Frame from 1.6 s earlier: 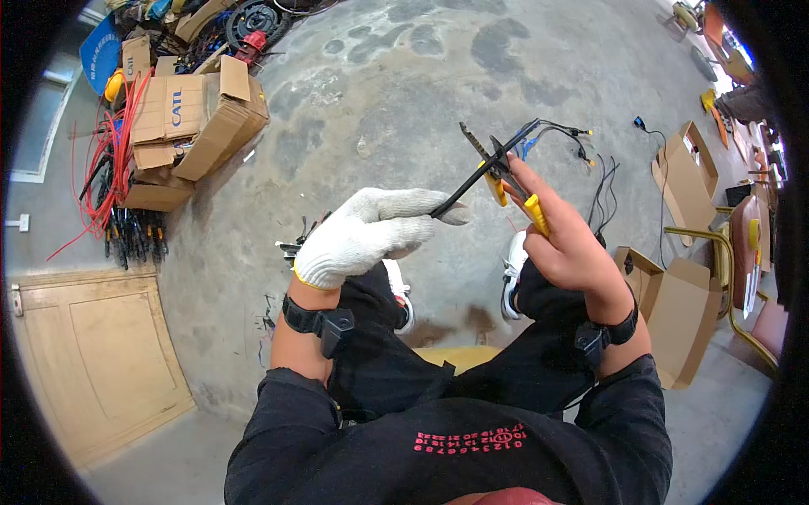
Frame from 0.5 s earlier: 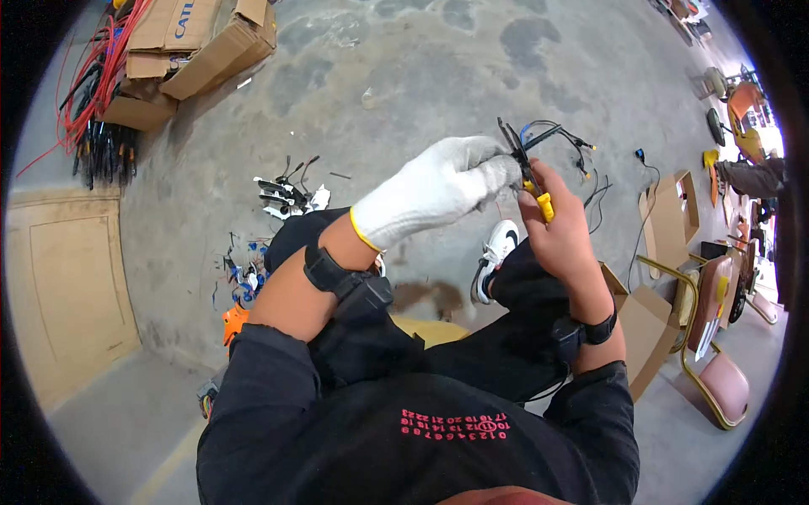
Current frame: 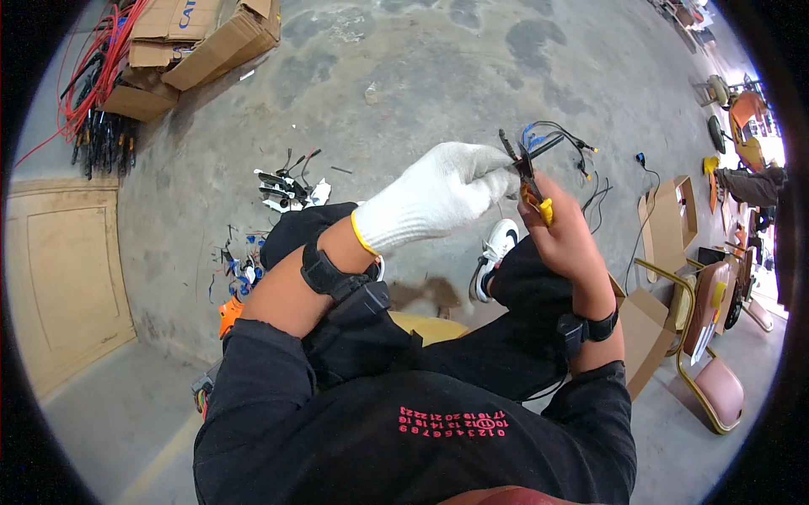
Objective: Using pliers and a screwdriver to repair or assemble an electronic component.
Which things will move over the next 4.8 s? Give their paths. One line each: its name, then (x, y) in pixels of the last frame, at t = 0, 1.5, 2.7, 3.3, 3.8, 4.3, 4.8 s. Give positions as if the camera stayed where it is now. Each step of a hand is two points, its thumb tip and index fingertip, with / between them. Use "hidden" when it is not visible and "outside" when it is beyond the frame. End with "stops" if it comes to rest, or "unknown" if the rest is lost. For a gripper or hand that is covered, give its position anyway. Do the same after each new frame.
yellow-handled pliers: (528, 184) (522, 187) (524, 189) (528, 168) (561, 200) (534, 228) (471, 194)
black cable with connectors: (521, 159) (377, 174) (372, 190) (521, 135) (473, 261) (537, 124) (489, 106)
left hand: (512, 181)/(513, 184) (485, 187)/(487, 177) (492, 186)/(497, 176) (516, 151)/(517, 164) (539, 189)/(537, 210) (534, 130)/(511, 166) (489, 113)/(487, 131)
right hand: (527, 208)/(523, 173) (517, 212)/(518, 177) (520, 212)/(521, 169) (520, 200)/(529, 139) (596, 235)/(588, 176) (579, 213)/(574, 189) (489, 209)/(484, 187)

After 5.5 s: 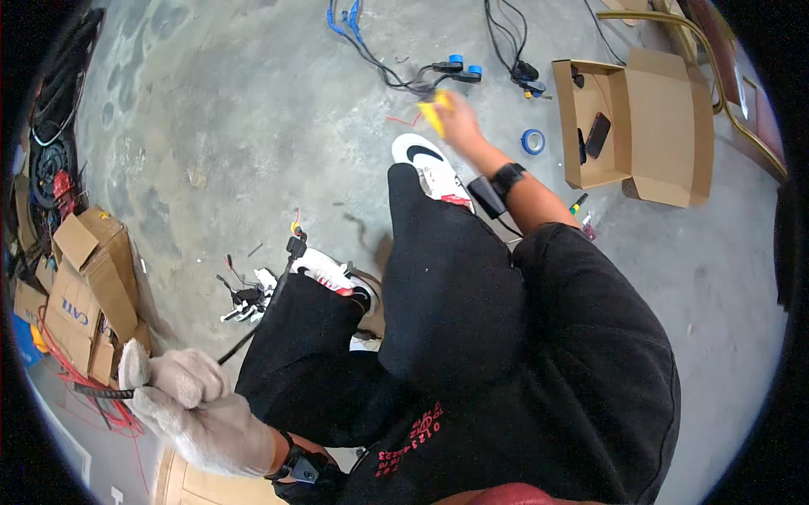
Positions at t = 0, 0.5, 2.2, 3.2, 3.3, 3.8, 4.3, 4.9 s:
yellow-handled pliers: (434, 111) (543, 136) hidden hidden hidden hidden hidden hidden
black cable with connectors: (238, 346) (370, 254) hidden hidden hidden hidden hidden hidden
black oval display unit with metal bracket: (245, 300) (245, 300) (245, 300) (237, 310) (241, 282) (242, 294) (242, 310) (223, 430)
screwdriver with black and red handle: hidden hidden hidden hidden (664, 273) (669, 250) (659, 255) (706, 220)
left hand: (139, 394)/(131, 334) (159, 320)/(185, 268) (270, 392)/(271, 390) (236, 296)/(252, 290) (246, 273)/(258, 264) (248, 278)/(250, 273) (250, 293)/(256, 290) (226, 401)/(225, 389)
right hand: (433, 109)/(438, 100) (383, 177)/(351, 130) (566, 198)/(567, 200) (640, 264)/(650, 272) (663, 272)/(668, 284) (666, 250)/(669, 259) (656, 258)/(661, 263) (711, 218)/(698, 215)

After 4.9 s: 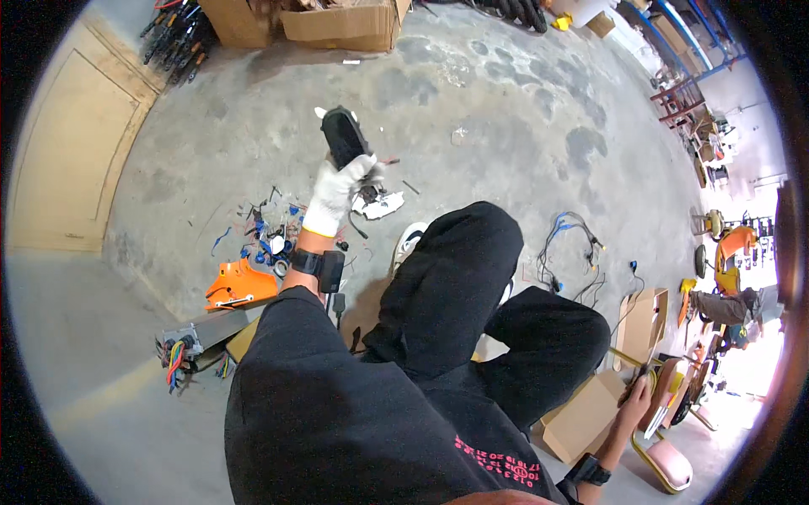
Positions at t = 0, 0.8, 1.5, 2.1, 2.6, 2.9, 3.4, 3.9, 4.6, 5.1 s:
black oval display unit with metal bracket: (345, 139) (539, 120) (561, 157) (566, 191) (559, 189) (560, 189) (558, 188) (559, 156) (546, 155) (532, 164)
screwdriver with black and red handle: (635, 383) (628, 194) (626, 230) (645, 216) (643, 213) (642, 214) (643, 214) (623, 206) stops
left hand: (365, 154)/(368, 155) (587, 131)/(593, 134) (594, 134)/(608, 158) (602, 157)/(614, 188) (601, 159)/(602, 189) (600, 159)/(602, 191) (597, 158)/(598, 191) (600, 151)/(580, 169) (591, 151)/(575, 172) (586, 147)/(572, 173)
right hand: (639, 377)/(630, 384) (637, 217)/(640, 210) (666, 234)/(659, 229) (679, 236)/(673, 232) (677, 234)/(669, 230) (676, 233)/(668, 230) (676, 235)/(669, 233) (656, 222)/(636, 221) (650, 220)/(630, 219) (649, 221)/(632, 218)

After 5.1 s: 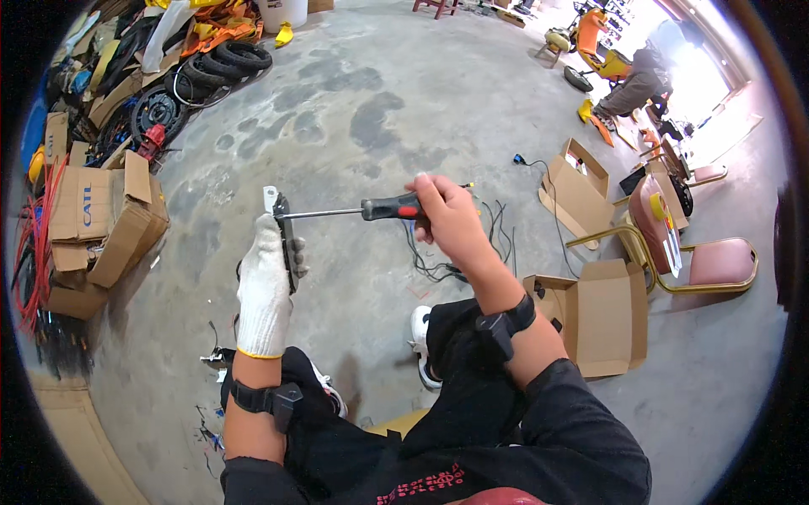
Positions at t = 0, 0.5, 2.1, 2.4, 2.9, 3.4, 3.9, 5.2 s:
black oval display unit with metal bracket: (286, 242) (286, 249) (304, 231) (299, 221) (295, 220) (297, 219) (294, 221) (301, 228)
screwdriver with black and red handle: (370, 210) (371, 205) (388, 194) (395, 195) (383, 197) (391, 197) (387, 195) (394, 191)
left hand: (262, 216)/(293, 240) (261, 221)/(294, 245) (275, 211)/(310, 232) (278, 212)/(310, 250) (273, 213)/(309, 251) (274, 214)/(307, 249) (276, 216)/(304, 250) (282, 215)/(310, 249)
right hand: (418, 180)/(406, 191) (427, 176)/(409, 172) (466, 167)/(450, 140) (438, 167)/(428, 152) (458, 167)/(441, 141) (434, 183)/(417, 181) (440, 175)/(424, 158) (443, 169)/(435, 154)

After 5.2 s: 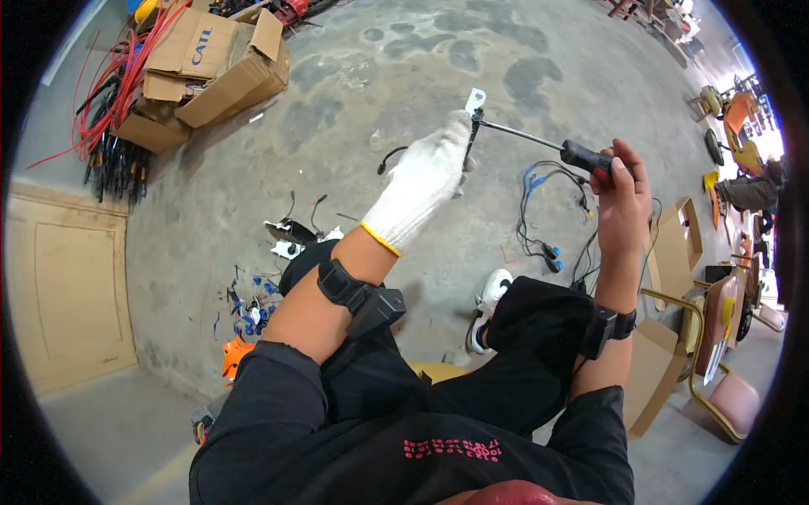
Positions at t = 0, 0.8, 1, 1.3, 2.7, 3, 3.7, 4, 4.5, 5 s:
black oval display unit with metal bracket: (471, 136) (461, 153) (455, 150) (435, 139) (336, 148) (348, 151) (364, 151) (423, 137) (445, 147) (451, 158)
screwdriver with black and red handle: (569, 151) (574, 154) (581, 168) (581, 217) hidden (491, 231) (494, 208) (582, 157) (554, 160) (554, 163)
left hand: (461, 115)/(466, 161) (445, 108)/(469, 147) (439, 109)/(465, 148) (414, 100)/(443, 134) (329, 112)/(344, 136) (345, 116)/(351, 140) (338, 119)/(384, 138) (390, 112)/(441, 123) (407, 114)/(455, 130) (424, 124)/(462, 146)
right hand: (623, 159)/(617, 141) (626, 160)/(616, 149) (633, 161)/(622, 156) (596, 167)/(593, 167) (559, 238)/(565, 239) (452, 234)/(455, 231) (484, 212)/(494, 206) (609, 135)/(616, 121) (614, 156)/(606, 154) (618, 155)/(609, 153)

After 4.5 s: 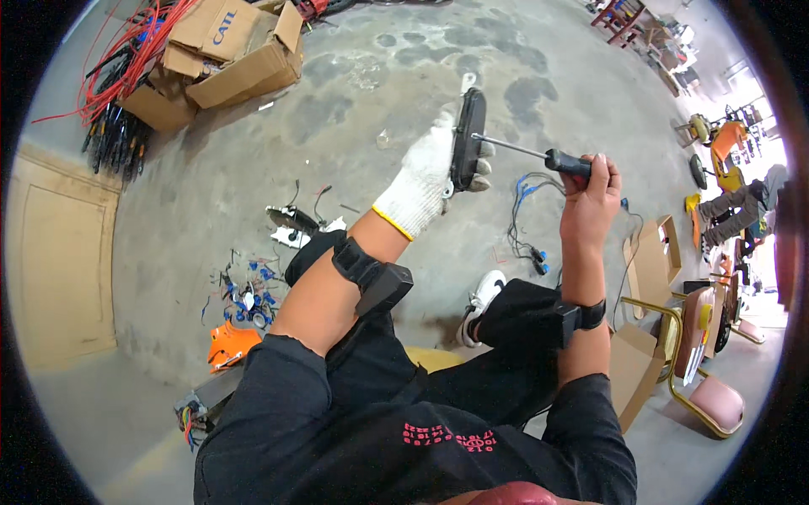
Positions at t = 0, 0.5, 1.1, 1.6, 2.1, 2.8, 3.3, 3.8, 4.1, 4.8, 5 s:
black oval display unit with metal bracket: (468, 140) (472, 150) (478, 143) (471, 136) (465, 134) (468, 128) (450, 130) (447, 132) (448, 128) (450, 135) (449, 135)
screwdriver with black and red handle: (554, 159) (554, 162) (548, 168) (550, 165) (548, 165) (537, 170) (539, 159) (532, 156) (527, 161) (525, 163) (534, 161)
left hand: (440, 109)/(476, 128) (454, 119)/(480, 142) (454, 118)/(484, 134) (448, 114)/(479, 129) (441, 111)/(469, 126) (449, 122)/(449, 111) (431, 106)/(447, 124) (426, 103)/(446, 127) (427, 103)/(444, 120) (433, 106)/(446, 127) (434, 109)/(445, 130)
right hand: (603, 157)/(596, 156) (606, 156)/(599, 156) (594, 155)/(582, 160) (599, 156)/(586, 160) (602, 160)/(594, 160) (584, 156)/(565, 167) (609, 155)/(590, 133) (591, 152)/(579, 132) (570, 150)/(554, 159) (582, 146)/(558, 143) (579, 156)/(571, 152)

